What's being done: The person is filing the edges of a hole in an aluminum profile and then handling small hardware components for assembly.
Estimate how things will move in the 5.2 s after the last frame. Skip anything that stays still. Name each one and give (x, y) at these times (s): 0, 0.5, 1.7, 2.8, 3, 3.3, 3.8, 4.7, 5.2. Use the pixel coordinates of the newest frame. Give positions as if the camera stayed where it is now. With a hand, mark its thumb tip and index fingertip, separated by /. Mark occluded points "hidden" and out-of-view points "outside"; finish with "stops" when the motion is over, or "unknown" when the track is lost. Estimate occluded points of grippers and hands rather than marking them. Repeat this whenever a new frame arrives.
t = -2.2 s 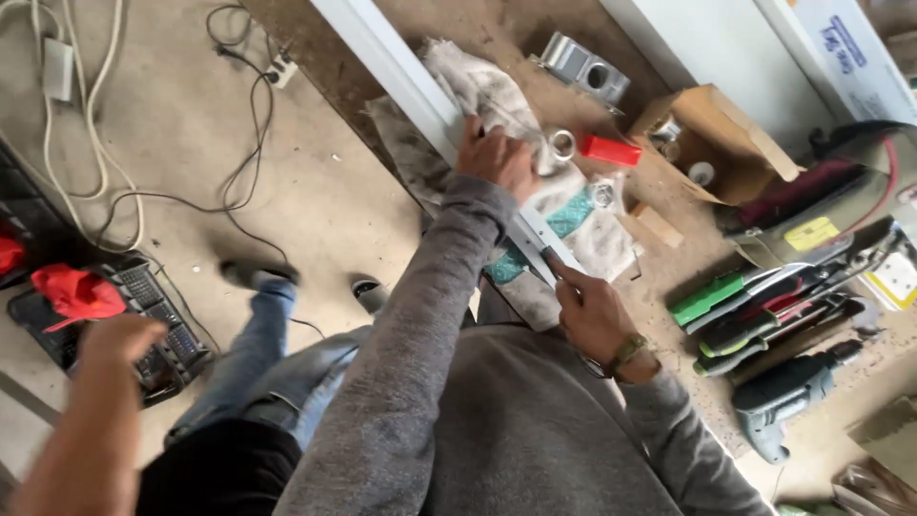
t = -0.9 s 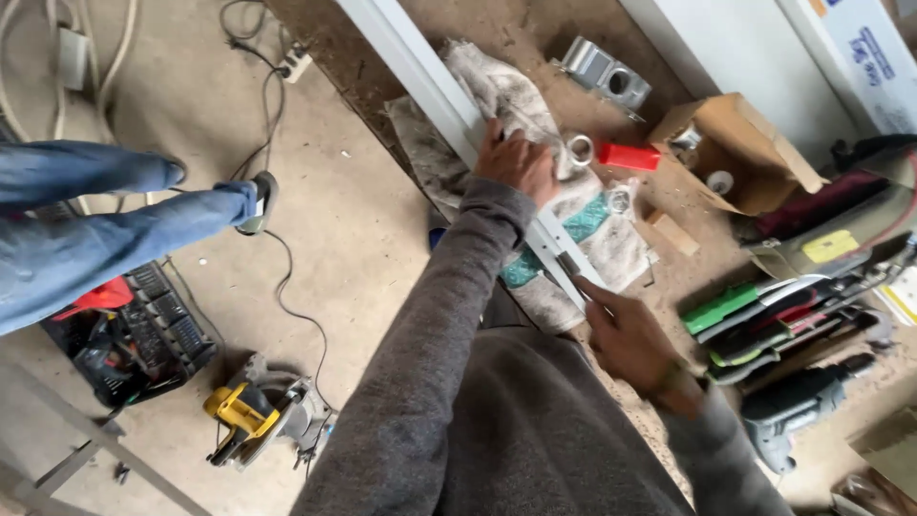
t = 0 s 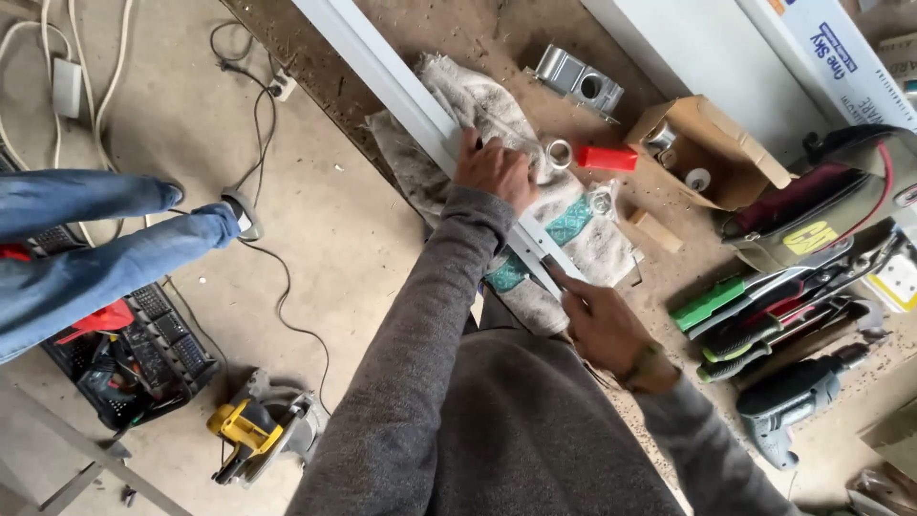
flat metal hand file: (566, 282) (567, 280) (562, 281) (574, 300) (562, 280) (567, 290) (576, 298) (575, 299) (568, 296)

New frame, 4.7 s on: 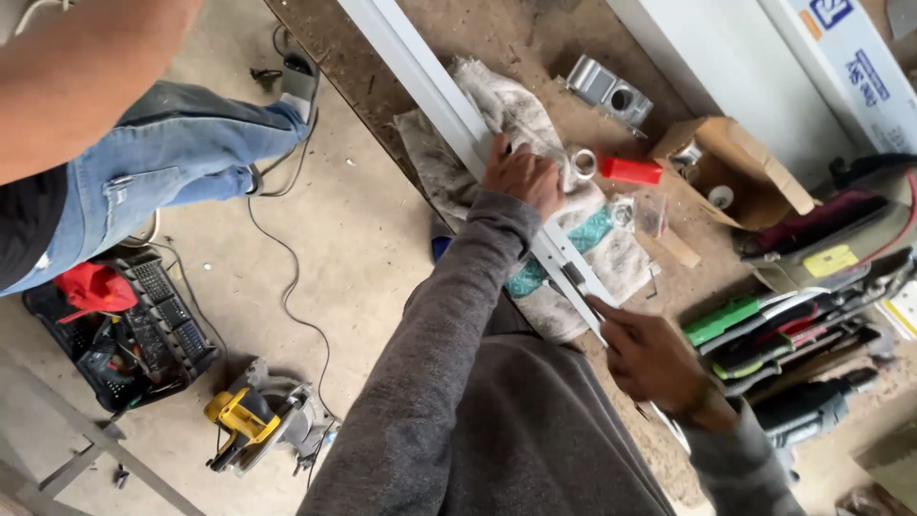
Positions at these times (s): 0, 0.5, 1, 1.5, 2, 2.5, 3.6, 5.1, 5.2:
flat metal hand file: (599, 311) (591, 307) (590, 293) (602, 311) (593, 302) (580, 287) (613, 319) (593, 303) (637, 318)
left hand: (558, 169)/(542, 190) (562, 167)/(544, 190) (561, 168)/(543, 189) (560, 174)/(544, 183) (559, 173)/(544, 186) (592, 189)/(547, 187) (561, 171)/(544, 184) (565, 175)/(551, 185) (576, 179)/(547, 187)
right hand: (598, 321)/(579, 292) (603, 325)/(587, 298) (595, 310)/(574, 294) (609, 319)/(590, 294) (601, 317)/(585, 291) (582, 300)/(568, 280) (630, 335)/(606, 305) (612, 321)/(592, 298) (645, 337)/(624, 304)

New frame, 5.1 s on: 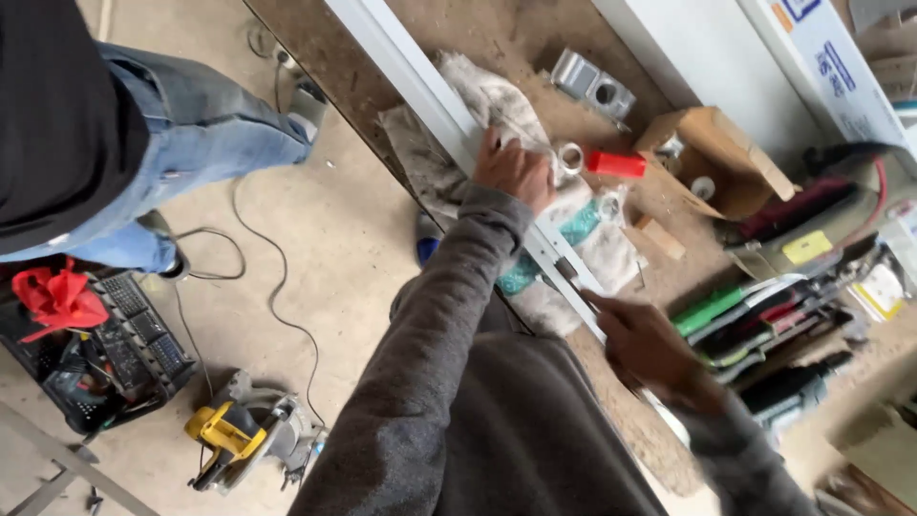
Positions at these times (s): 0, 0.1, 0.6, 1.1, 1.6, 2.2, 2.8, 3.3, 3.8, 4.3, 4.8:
flat metal hand file: (590, 302) (635, 316) (582, 284) (600, 308) (604, 312) (592, 305) (587, 295) (590, 288) (615, 309) (594, 288) (649, 327)
right hand: (611, 320)/(589, 298) (644, 334)/(621, 302) (588, 301)/(572, 284) (600, 316)/(581, 294) (624, 323)/(598, 298) (607, 315)/(586, 291) (590, 313)/(575, 288) (603, 304)/(578, 292) (630, 323)/(604, 296) (611, 304)/(585, 285) (669, 350)/(640, 312)

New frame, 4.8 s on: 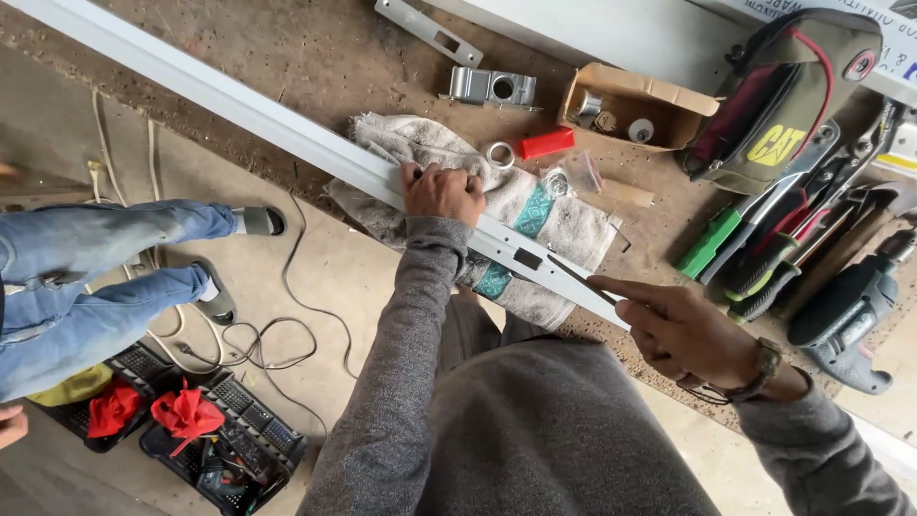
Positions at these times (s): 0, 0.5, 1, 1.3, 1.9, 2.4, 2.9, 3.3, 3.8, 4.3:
flat metal hand file: (603, 294) (542, 268) (538, 271) (542, 285) (539, 271) (539, 273) (607, 297) (648, 282) (604, 291) (570, 293)
left hand: (477, 180)/(466, 194) (465, 177)/(465, 190) (463, 177)/(465, 193) (471, 174)/(468, 192) (473, 171)/(467, 196) (470, 173)/(466, 190) (468, 176)/(464, 195) (513, 291)/(499, 242) (496, 276)/(501, 251) (469, 160)/(465, 159)
right hand: (626, 311)/(593, 282) (555, 282)/(536, 267) (539, 288)/(527, 273) (545, 298)/(533, 276) (545, 281)/(531, 268) (537, 285)/(527, 265) (606, 310)/(584, 281) (670, 313)/(648, 271) (625, 311)/(602, 282) (584, 301)/(563, 283)

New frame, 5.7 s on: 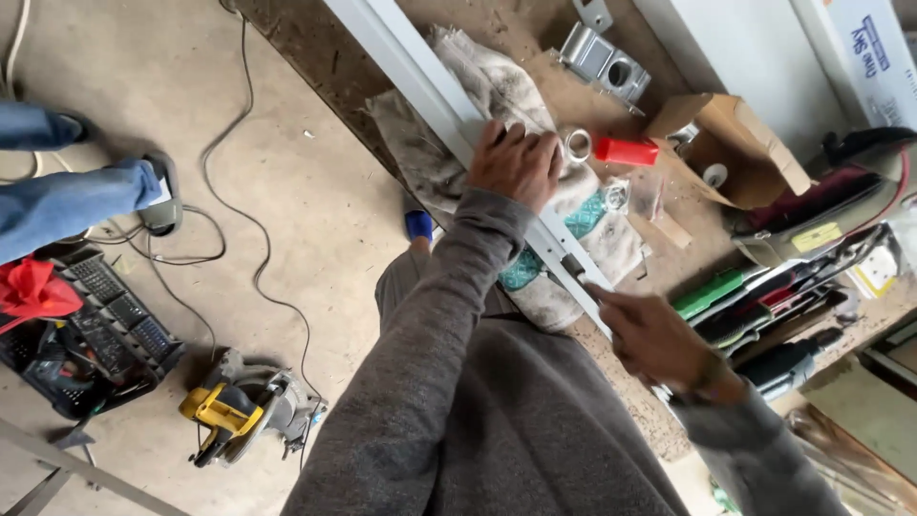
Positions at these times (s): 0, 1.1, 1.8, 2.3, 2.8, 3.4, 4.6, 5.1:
flat metal hand file: (596, 295) (601, 305) (645, 325) (602, 313) (597, 296) (597, 301) (593, 288) (715, 322)
left hand: (560, 145)/(548, 160) (560, 144)/(554, 156) (556, 156)/(552, 155) (557, 147)/(553, 160) (557, 143)/(551, 158) (559, 144)/(554, 163) (561, 141)/(553, 152) (560, 155)/(559, 140)
right hand: (611, 315)/(592, 299) (606, 315)/(587, 296) (656, 348)/(630, 313) (613, 322)/(592, 299) (607, 314)/(590, 296) (601, 306)/(577, 286) (607, 298)/(583, 278) (733, 366)/(707, 311)

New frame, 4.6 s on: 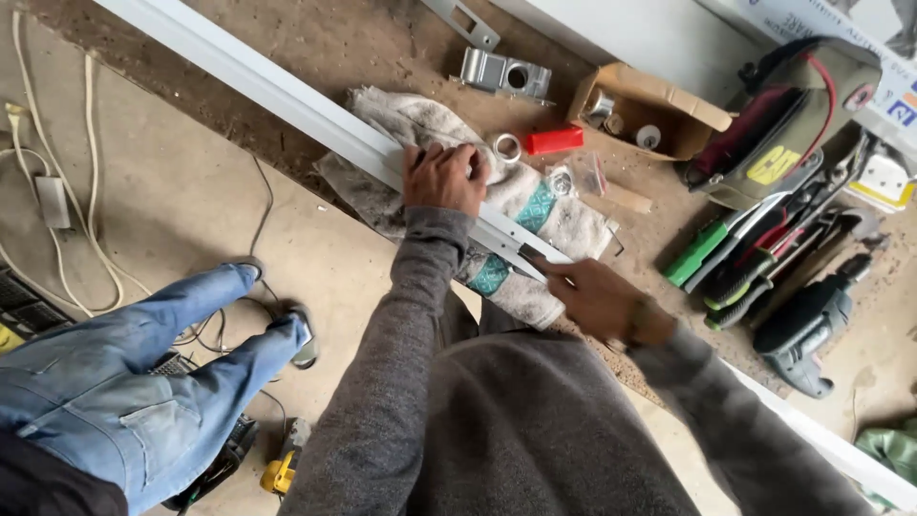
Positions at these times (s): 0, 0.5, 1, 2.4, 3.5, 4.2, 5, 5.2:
flat metal hand file: (549, 271) (666, 274) (657, 289) (589, 278) (702, 305) (601, 327) (595, 223) (614, 230)
left hand: (476, 147)/(473, 158) (480, 159)/(478, 147) (553, 322)/(551, 276) (565, 284)/(475, 238) (489, 266)/(500, 198) (472, 245)/(496, 205) (477, 226)/(486, 205) (446, 175)/(477, 181)
right hand: (560, 277)/(541, 264) (693, 312)/(659, 265) (675, 316)/(660, 267) (626, 289)/(583, 262) (712, 332)/(682, 307) (581, 346)/(600, 320) (604, 252)/(618, 224) (626, 269)/(638, 248)

